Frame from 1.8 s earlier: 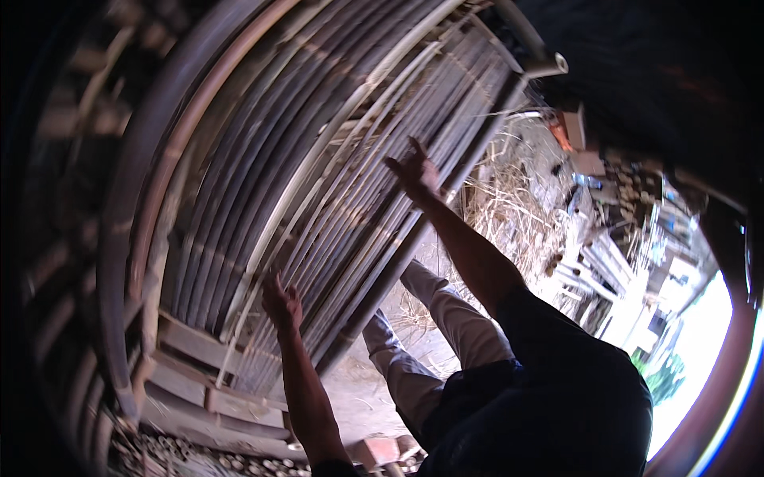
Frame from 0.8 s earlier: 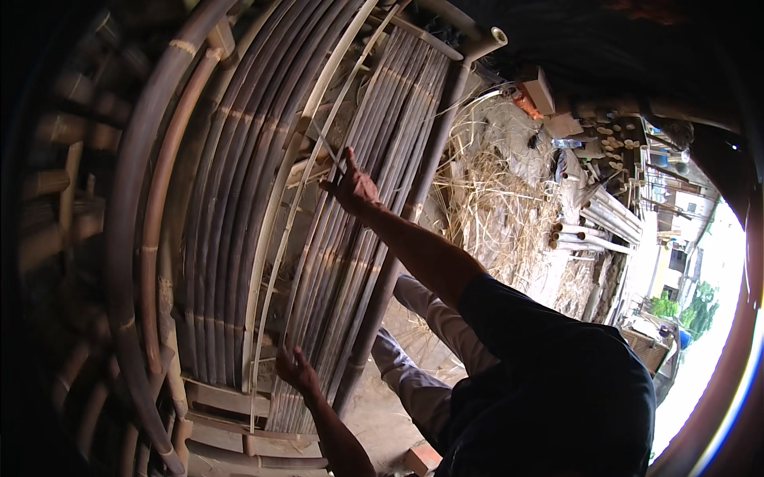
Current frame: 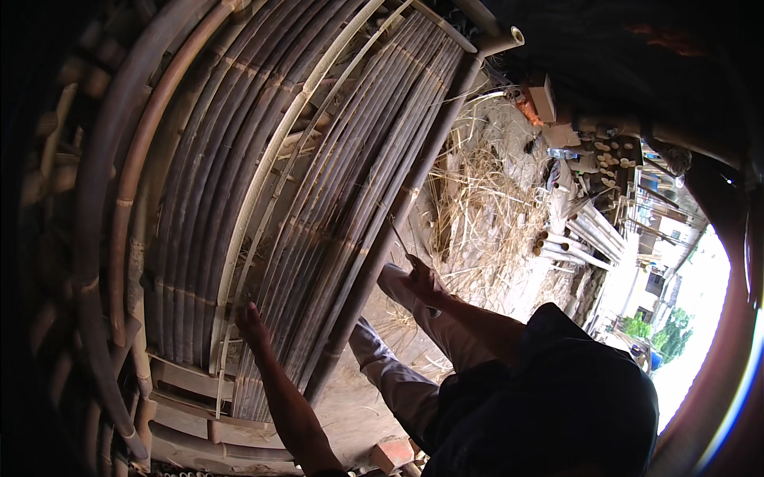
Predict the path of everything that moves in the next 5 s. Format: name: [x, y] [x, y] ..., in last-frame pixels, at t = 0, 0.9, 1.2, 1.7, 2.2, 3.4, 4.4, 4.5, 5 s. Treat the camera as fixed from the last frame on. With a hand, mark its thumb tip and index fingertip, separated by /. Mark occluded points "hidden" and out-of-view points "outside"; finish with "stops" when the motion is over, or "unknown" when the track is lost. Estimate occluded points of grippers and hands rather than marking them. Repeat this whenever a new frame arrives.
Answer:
large knife with black handle: [403, 247] [416, 271] [416, 276] [454, 278] [455, 290] [548, 285] [686, 336] [691, 313] [693, 350]
long thin bamboo strip: hidden hidden hidden hidden hidden [681, 234] [690, 350] [694, 333] [698, 348]
left hand: [253, 304]/[251, 301] [255, 312]/[247, 309] [268, 313]/[245, 308] [280, 315]/[257, 303] [282, 301]/[258, 292] [656, 331]/[640, 328] [622, 449]/[615, 443] [610, 454]/[598, 453] [666, 406]/[652, 394]
right hand: [401, 280]/[410, 253] [423, 296]/[430, 274] [429, 297]/[433, 274] [453, 295]/[457, 280] [455, 303]/[457, 286] [541, 296]/[538, 290] [695, 343]/[682, 345] [701, 317]/[690, 317] [694, 369]/[685, 365]

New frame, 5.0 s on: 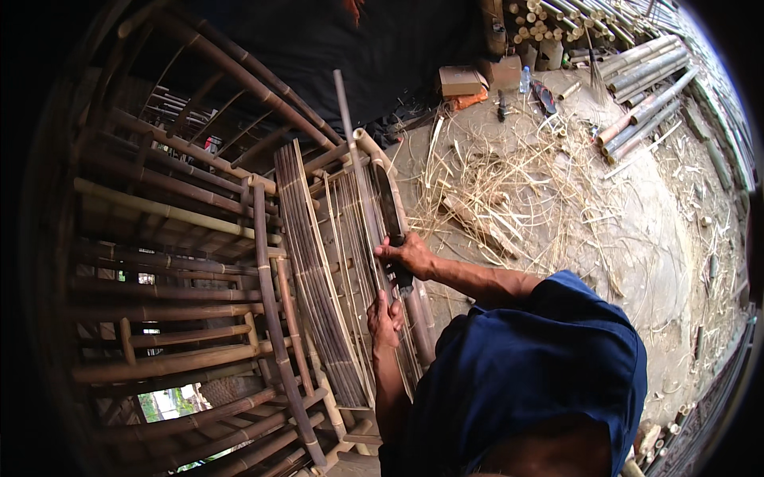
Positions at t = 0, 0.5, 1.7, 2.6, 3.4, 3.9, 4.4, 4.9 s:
large knife with black handle: [392, 221] [370, 139] [374, 123] [345, 268] [358, 272] [366, 204] [415, 216] [460, 275]
long thin bamboo strip: [371, 227] [374, 248] [365, 252] [355, 257] [354, 268] [369, 272] [379, 306] [399, 417]
left hand: [377, 297]/[396, 291] [382, 311]/[389, 297] [377, 345]/[380, 324] [373, 310]/[367, 297] [362, 316]/[376, 307] [385, 334]/[397, 328] [372, 348]/[384, 360] [417, 380]/[407, 379]
right hand: [376, 243]/[385, 246] [348, 167]/[352, 173] [393, 128]/[399, 126] [369, 239]/[377, 231] [371, 259]/[381, 251] [390, 204]/[403, 208] [405, 228]/[408, 239] [445, 283]/[444, 295]

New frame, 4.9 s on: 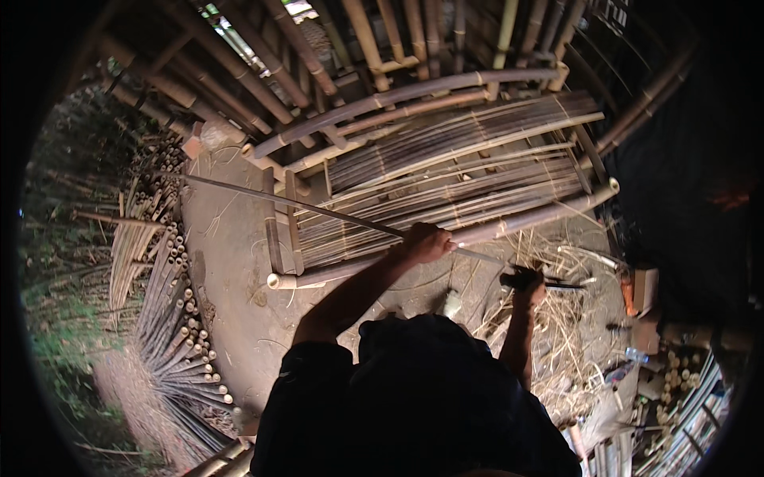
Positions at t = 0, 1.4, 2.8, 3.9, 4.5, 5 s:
large knife with black handle: [547, 284] [508, 374] [635, 382] [597, 245] [613, 250] [651, 249]
long thin bamboo strip: [382, 228] [591, 186] [632, 196] [556, 291] [580, 310] [590, 329]
left hand: [448, 249]/[443, 236] [603, 204]/[608, 195] [679, 184]/[674, 185] [545, 304]/[555, 294] [521, 346]/[531, 335] [503, 377]/[519, 365]
right hand: [537, 268]/[525, 268] [480, 372]/[480, 373] [615, 386]/[601, 371] [593, 275]/[588, 276] [603, 273]/[599, 275] [633, 284]/[627, 284]

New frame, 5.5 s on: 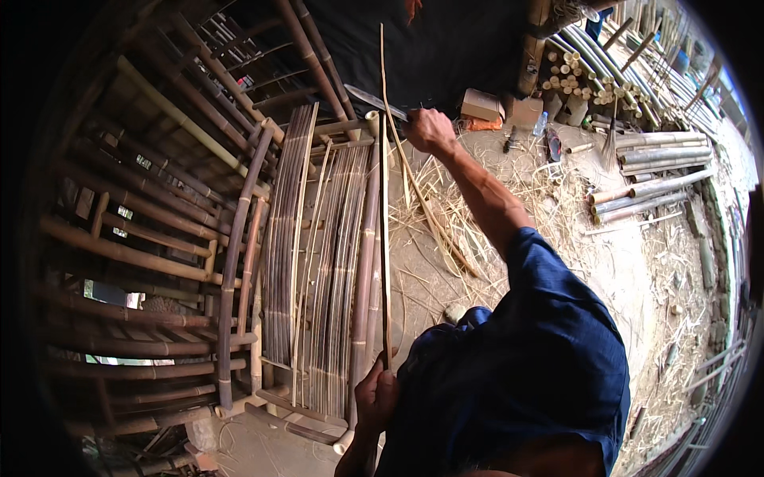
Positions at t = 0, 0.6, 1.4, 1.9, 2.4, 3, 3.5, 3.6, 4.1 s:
large knife with black handle: [387, 107] [358, 199] [425, 241] [529, 293] [611, 174] [612, 157] [612, 143] [604, 143] [596, 143]
long thin bamboo strip: [386, 227] [304, 185] [352, 206] [474, 264] [681, 187] [687, 170] [684, 152] [683, 152] [663, 139]
left hand: [383, 363]/[389, 349] [347, 311]/[346, 309] unknown
right hand: [403, 123]/[408, 125] [351, 230]/[367, 243] [412, 273]/[431, 249] [524, 301]/[521, 300] [616, 215]/[620, 192] [617, 193]/[618, 176] [619, 178]/[621, 164] [612, 173]/[615, 162] [603, 180]/[604, 168]

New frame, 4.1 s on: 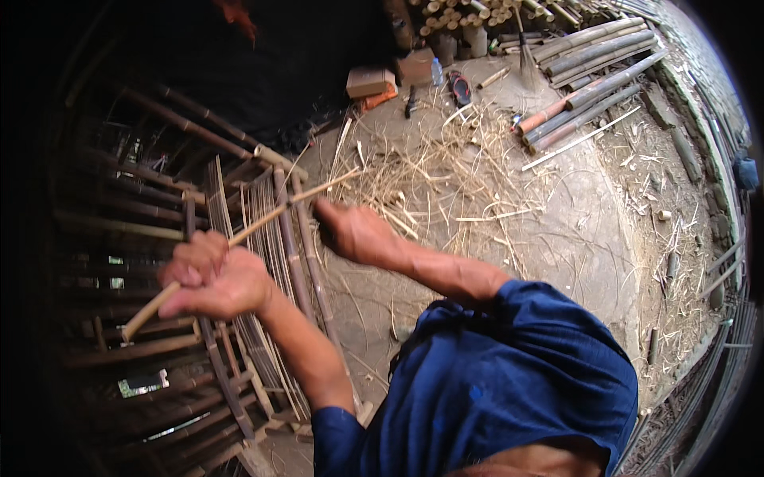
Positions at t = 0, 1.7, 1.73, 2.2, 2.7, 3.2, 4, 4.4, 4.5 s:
large knife with black handle: [296, 200] [321, 225] [324, 225] [351, 164] [342, 274] [244, 345] [307, 344] [298, 329] [303, 321]
long thin bamboo strip: [257, 224] [253, 273] [254, 279] [272, 365] [246, 387] [223, 407] [302, 325] [292, 319] [301, 321]
left hand: [164, 329]/[193, 282] [162, 384]/[181, 351] [161, 389]/[180, 357] unknown
right hand: [326, 239]/[323, 221] [343, 244]/[341, 216] [339, 247]/[340, 216] [334, 187]/[340, 186] [351, 307]/[356, 290] [261, 375]/[271, 351] [328, 354]/[339, 331] [322, 334]/[340, 313] [321, 322]/[342, 306]

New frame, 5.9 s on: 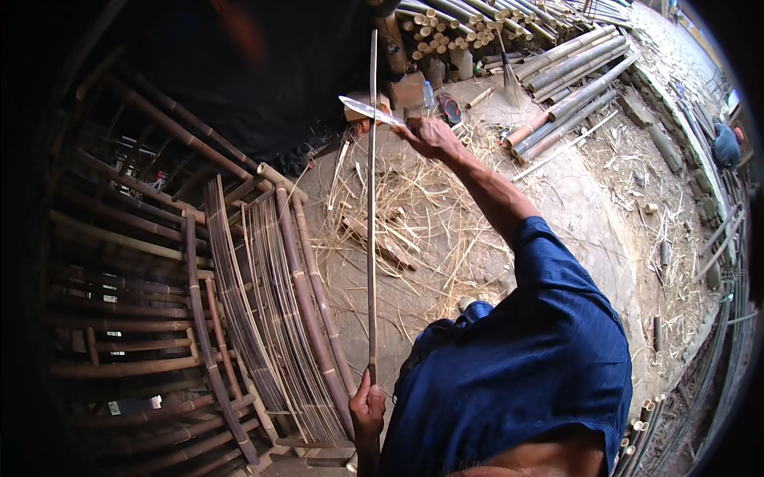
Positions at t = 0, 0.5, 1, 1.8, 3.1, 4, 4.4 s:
large knife with black handle: [382, 117] [364, 156] [380, 210] [277, 246] [373, 291] [379, 278] [376, 303]
long thin bamboo strip: [371, 233] [366, 231] [353, 185] [260, 345] [372, 327] [380, 318] [389, 325]
left hand: [376, 390]/[366, 371] [368, 394]/[364, 379] [366, 353]/[367, 352] [217, 460]/[219, 459] [392, 367]/[389, 369] [397, 365]/[395, 371] [404, 369]/[401, 374]
right hand: [392, 136]/[413, 144] [386, 168]/[396, 150] [357, 222]/[356, 238] [314, 260]/[309, 238] [389, 292]/[396, 292] [397, 287]/[405, 285] [399, 291]/[409, 290]

